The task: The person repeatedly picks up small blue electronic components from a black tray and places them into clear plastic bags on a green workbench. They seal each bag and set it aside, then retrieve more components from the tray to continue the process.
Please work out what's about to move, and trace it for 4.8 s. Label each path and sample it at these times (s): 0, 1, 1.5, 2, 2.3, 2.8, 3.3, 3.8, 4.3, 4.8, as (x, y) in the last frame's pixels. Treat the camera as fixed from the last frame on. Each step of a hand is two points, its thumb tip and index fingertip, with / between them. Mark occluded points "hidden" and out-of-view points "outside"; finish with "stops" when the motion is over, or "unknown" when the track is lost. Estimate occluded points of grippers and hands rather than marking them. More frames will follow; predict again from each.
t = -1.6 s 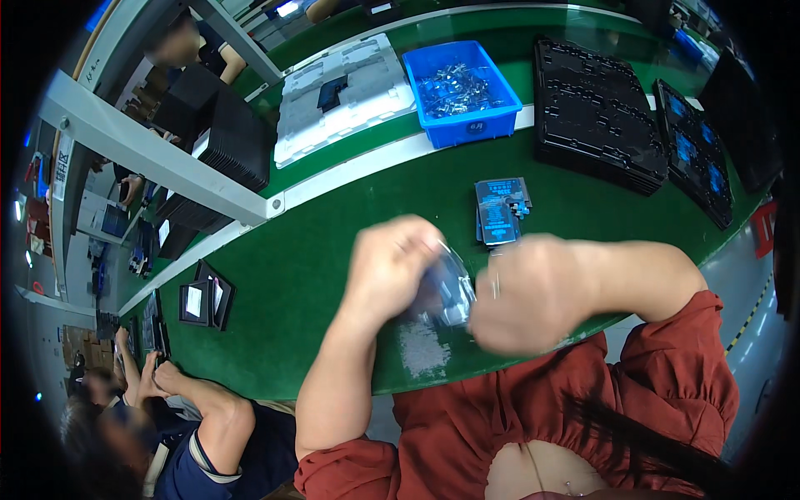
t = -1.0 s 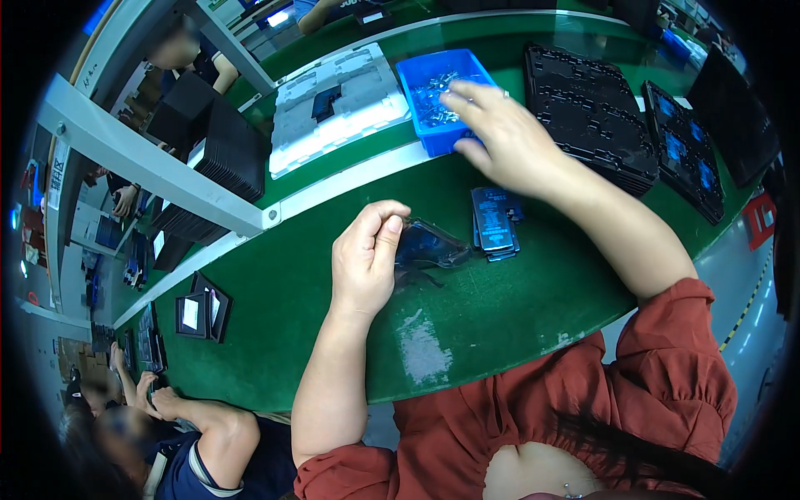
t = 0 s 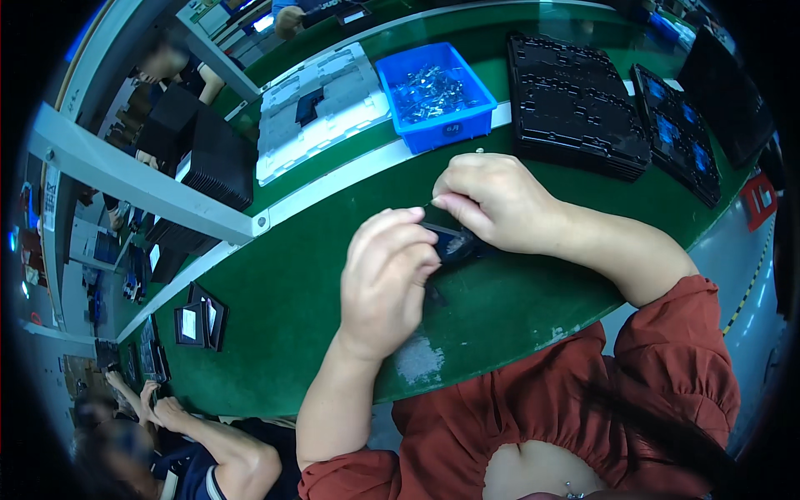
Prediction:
translucent anti-static bag: (448, 247) (436, 244) (429, 244) (406, 281) (367, 285) (353, 278) stops
translucent anti-static bag: hidden hidden hidden hidden hidden (213, 357) (211, 348) (371, 224) (440, 218) (451, 292)
blue L-shaped component: (448, 242) (431, 239) (425, 231) (413, 208) (467, 197) (475, 196) (485, 194) stops
blue L-shaped component: hidden hidden hidden hidden hidden hidden hidden (368, 204) (423, 225) (441, 293)
left hand: (437, 257)/(427, 258) (443, 268)/(429, 266) (437, 264)/(433, 257) (414, 239)/(386, 199) (350, 219)/(342, 216) (288, 210)/(276, 198) (215, 349)/(199, 349) (327, 286)/(329, 284) (394, 208)/(382, 188) (424, 248)/(410, 241)
right hand: (443, 202)/(448, 198) (439, 220)/(443, 216) (441, 237)/(438, 224) (439, 195)/(448, 201) (473, 157)/(479, 169) (459, 246)/(458, 230) (459, 303)/(461, 290) (452, 241)/(412, 262) (431, 248)/(414, 234) (441, 250)/(442, 231)

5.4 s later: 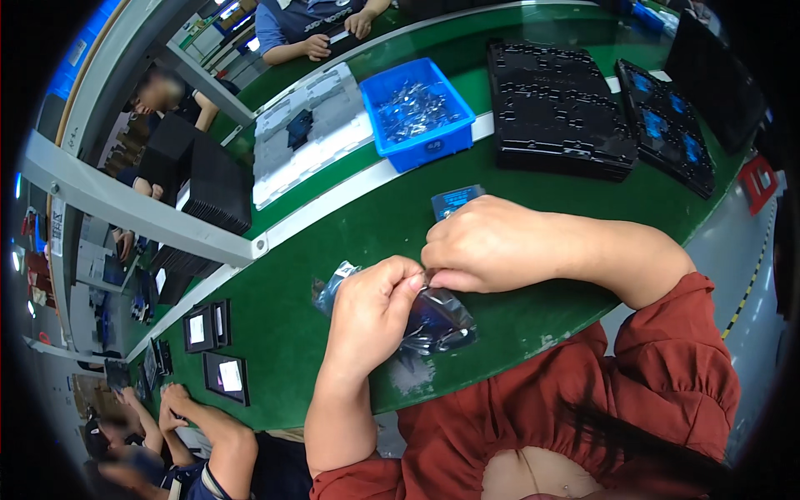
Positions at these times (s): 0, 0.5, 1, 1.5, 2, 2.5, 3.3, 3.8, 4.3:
translucent anti-static bag: (435, 320) (424, 348) (388, 290) (410, 278) (408, 276) (412, 275) (349, 277) (355, 280) (355, 280)
blue L-shaped component: (434, 320) (424, 351) (389, 288) (409, 277) (406, 276) (411, 275) (462, 211) (458, 233) (521, 120)
left hand: (416, 279)/(416, 278) (420, 282)/(422, 291) (350, 231)/(362, 237) (371, 236)/(378, 238) (368, 236)/(374, 236) (375, 237)/(381, 237) (313, 236)/(316, 238) (312, 229)/(288, 220) (326, 237)/(300, 223)
right hand: (442, 281)/(446, 268) (454, 315)/(466, 296) (441, 116)/(423, 98) (450, 70)/(451, 65) (420, 220)/(410, 216) (431, 259)/(425, 250) (458, 174)/(466, 177) (472, 254)/(441, 192) (531, 152)/(498, 80)

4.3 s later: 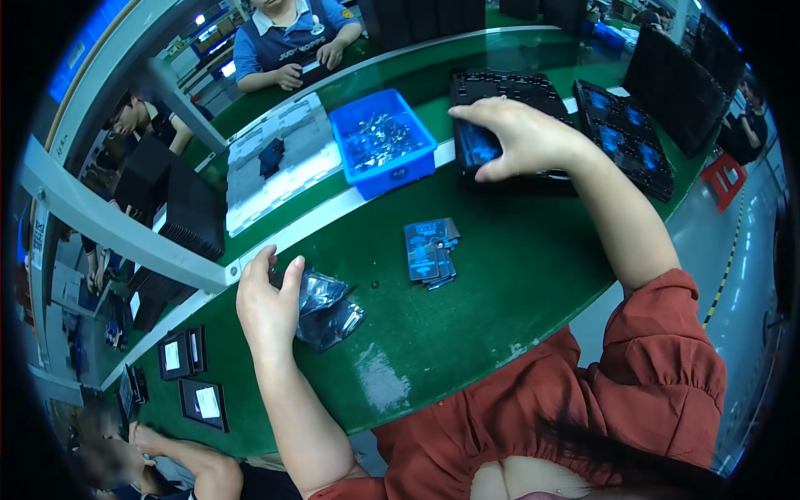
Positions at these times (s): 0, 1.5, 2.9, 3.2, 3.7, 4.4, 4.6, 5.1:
blue L-shaped component: (478, 145) (525, 76) (474, 86) (474, 86) hidden hidden hidden hidden
black plastic tray: (519, 115) (519, 115) (514, 121) (520, 117) (557, 90) (621, 132) (621, 128) (622, 122)
left hand: (296, 263)/(270, 250) (300, 279)/(279, 260) (304, 273)/(283, 256) (300, 272)/(282, 256) (307, 276)/(292, 261) (310, 279)/(296, 266) (312, 283)/(299, 271) (304, 277)/(289, 264)
right hand: (488, 175)/(456, 108) (527, 101)/(504, 58) (556, 133)/(569, 119) (565, 129)/(577, 119) (603, 113)/(602, 100) (659, 161)/(665, 150) (660, 144)/(669, 135) (436, 287)/(408, 223)

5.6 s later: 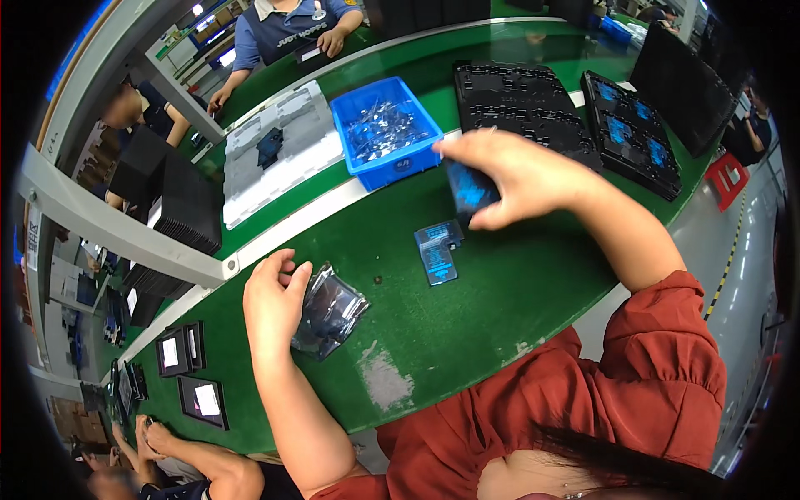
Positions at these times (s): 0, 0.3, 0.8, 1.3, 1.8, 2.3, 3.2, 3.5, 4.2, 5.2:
stack of blue components: (471, 190) (503, 115) (569, 114) (561, 128) (559, 120) (561, 142) (554, 82) (519, 74) hidden (492, 79)
left hand: (306, 269)/(290, 255) (309, 271)/(293, 255) (306, 273)/(292, 259) (310, 277)/(294, 261) (312, 276)/(298, 261) (313, 275)/(297, 257) (316, 277)/(301, 260) (311, 279)/(297, 263) (313, 277)/(299, 261) (297, 254)/(283, 241)
right hand: (484, 218)/(442, 142) (507, 145)/(486, 83) (576, 147)/(546, 85) (577, 155)/(543, 100) (564, 152)/(539, 93) (568, 174)/(548, 113) (560, 111)/(535, 54) (521, 97)/(502, 56) (486, 110)/(471, 84) (588, 147)/(593, 137)

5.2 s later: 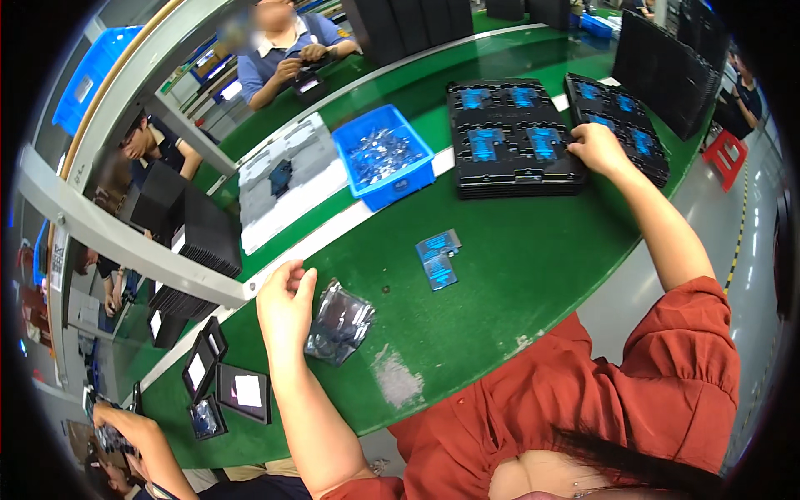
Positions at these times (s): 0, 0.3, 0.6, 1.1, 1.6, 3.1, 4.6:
stack of blue components: (280, 177) (280, 177) (280, 177) (275, 183) (277, 184) (272, 186) (442, 262)
black plastic tray: (514, 130) (513, 127) (529, 103) (615, 114) (615, 125) (611, 117) (611, 117)
left hand: (311, 273)/(298, 263) (289, 248)/(276, 234) (284, 205)/(271, 185) (281, 201)/(268, 177) (283, 209)/(269, 179) (284, 200)/(259, 173) (430, 298)/(402, 230)
right hand: (571, 148)/(575, 138) (578, 137)/(573, 127) (602, 118)/(590, 105) (673, 149)/(668, 137) (681, 168)/(676, 154) unknown

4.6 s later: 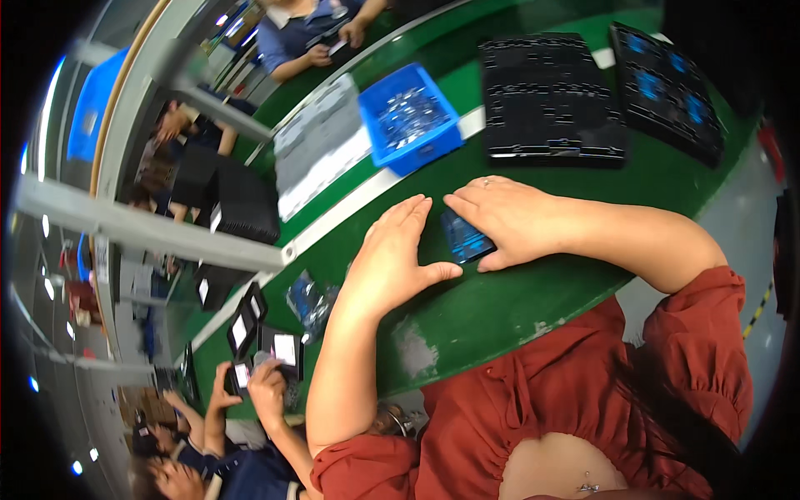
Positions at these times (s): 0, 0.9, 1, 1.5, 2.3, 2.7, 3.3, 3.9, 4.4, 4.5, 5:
anti-static bag with blue component: (309, 301) (307, 312) (299, 303) (326, 283) (347, 276) (348, 272) (336, 273) (341, 266) (351, 276) (353, 277) (385, 282)
stack of blue components: (465, 235) (490, 158) (515, 106) (568, 102) (503, 54) (512, 56) hidden hidden hidden hidden hidden
black plastic tray: (550, 96) (550, 96) (550, 96) (550, 96) (550, 96) (550, 96) (547, 90) (572, 54) (670, 73) (668, 76) (666, 82)
left hand: (451, 272)/(424, 200) (288, 309)/(282, 306) (276, 299)/(273, 294) (293, 248)/(299, 241) (316, 255)/(323, 254) (322, 253)/(330, 252) (326, 237)/(333, 233) (320, 235)/(325, 228) (318, 243)/(323, 240) (318, 243)/(324, 241) (357, 248)/(362, 250)
right hand: (486, 255)/(456, 200) (503, 186)/(459, 119) (522, 134)/(493, 72) (581, 131)/(545, 76) (507, 74)/(487, 37) (554, 67)/(542, 47) (630, 103)/(629, 77) (643, 68)/(637, 54) (723, 115)/(721, 102) (722, 119)/(720, 105) (602, 135)/(588, 107)

